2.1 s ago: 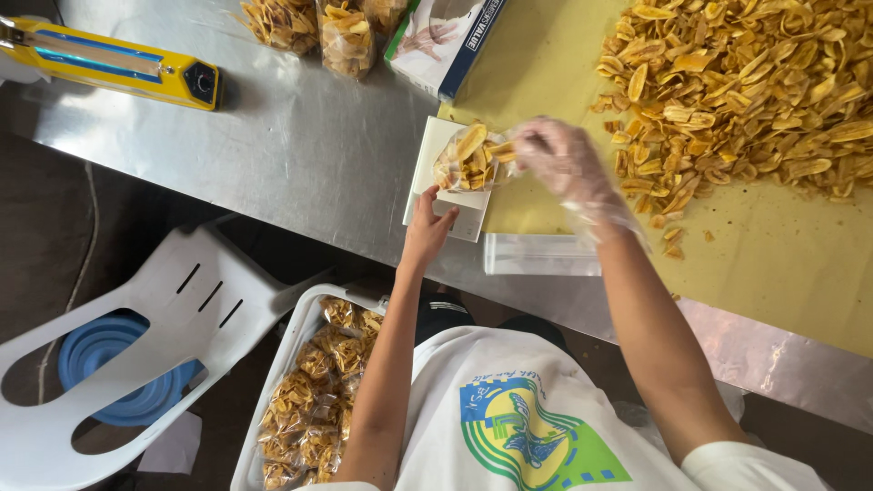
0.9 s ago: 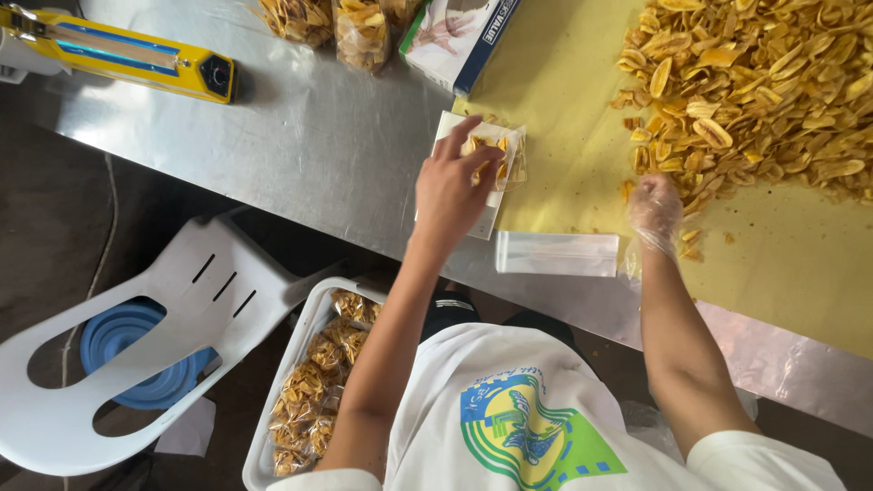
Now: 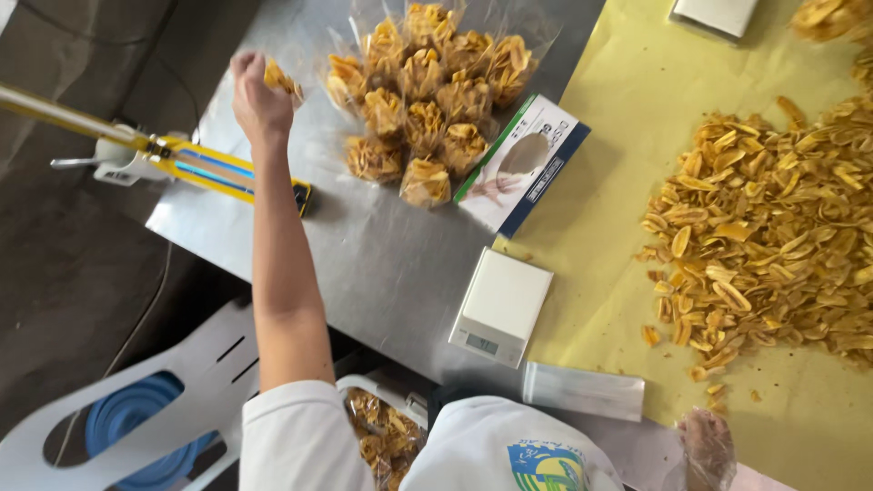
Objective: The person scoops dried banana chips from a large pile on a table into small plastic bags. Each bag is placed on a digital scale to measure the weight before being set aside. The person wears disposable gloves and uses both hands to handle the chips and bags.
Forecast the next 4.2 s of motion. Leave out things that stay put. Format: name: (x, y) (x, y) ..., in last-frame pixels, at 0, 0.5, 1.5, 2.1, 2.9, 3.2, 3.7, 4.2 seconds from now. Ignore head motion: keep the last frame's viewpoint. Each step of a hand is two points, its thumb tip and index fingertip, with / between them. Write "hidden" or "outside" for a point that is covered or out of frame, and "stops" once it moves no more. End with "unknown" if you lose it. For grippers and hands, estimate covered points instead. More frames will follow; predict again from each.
clear bag of banana chips: (280, 82) (334, 109) stops
stack of flat clear plastic bags: (582, 391) (582, 391) (582, 391) (589, 373) (595, 375) (603, 376) (612, 371) (637, 385)
left hand: (269, 82)/(262, 56) (288, 152)/(288, 150) (484, 221)/(492, 200) (591, 395)/(595, 383) (610, 382)/(616, 363) (615, 383)/(626, 373) (616, 388)/(615, 379) (672, 346)/(659, 345)
right hand: (692, 402)/(686, 401) (682, 400)/(677, 405) (694, 409)/(696, 403) (704, 437)/(710, 433) (696, 441)/(699, 437) (703, 449)/(705, 444) (696, 430)/(696, 424) (707, 370)/(702, 360)

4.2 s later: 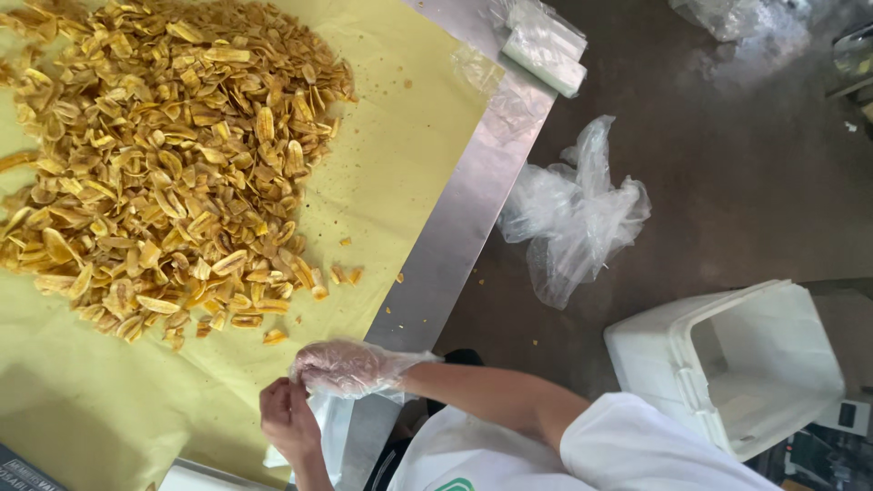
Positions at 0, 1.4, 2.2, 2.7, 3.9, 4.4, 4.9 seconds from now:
small clear plastic bag for chips: (311, 406) (261, 392) (123, 391) (188, 386) (170, 419) (178, 398) (204, 392)
handful of banana chips: hidden hidden (281, 264) (246, 257) hidden (203, 277) (142, 415)
left hand: (300, 382)/(302, 388) (305, 392)/(302, 384) (145, 449)/(113, 407) (185, 431)/(157, 394) (177, 461)/(131, 426) (208, 448)/(158, 424) (224, 414)/(162, 399)
right hand: (310, 381)/(302, 378) (295, 395)/(285, 398) (292, 242)/(279, 248) (260, 218)/(228, 222) (392, 188)/(384, 195) (193, 238)/(177, 251) (141, 400)/(110, 377)

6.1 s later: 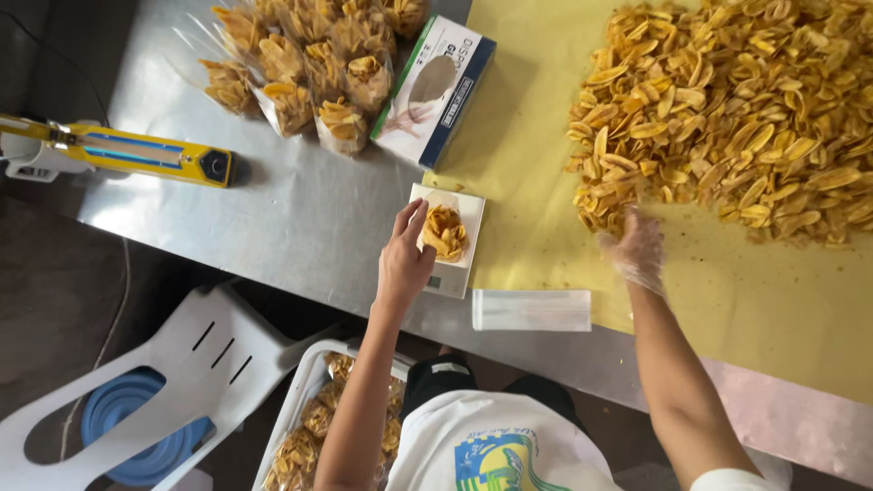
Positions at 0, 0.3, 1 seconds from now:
small bunch of banana chips: hidden (621, 220) (602, 235)
left hand: (423, 248)/(426, 203) (431, 236)/(435, 213) (379, 271)/(373, 250)
right hand: (597, 235)/(631, 201) (622, 233)/(631, 218) (600, 234)/(608, 225)

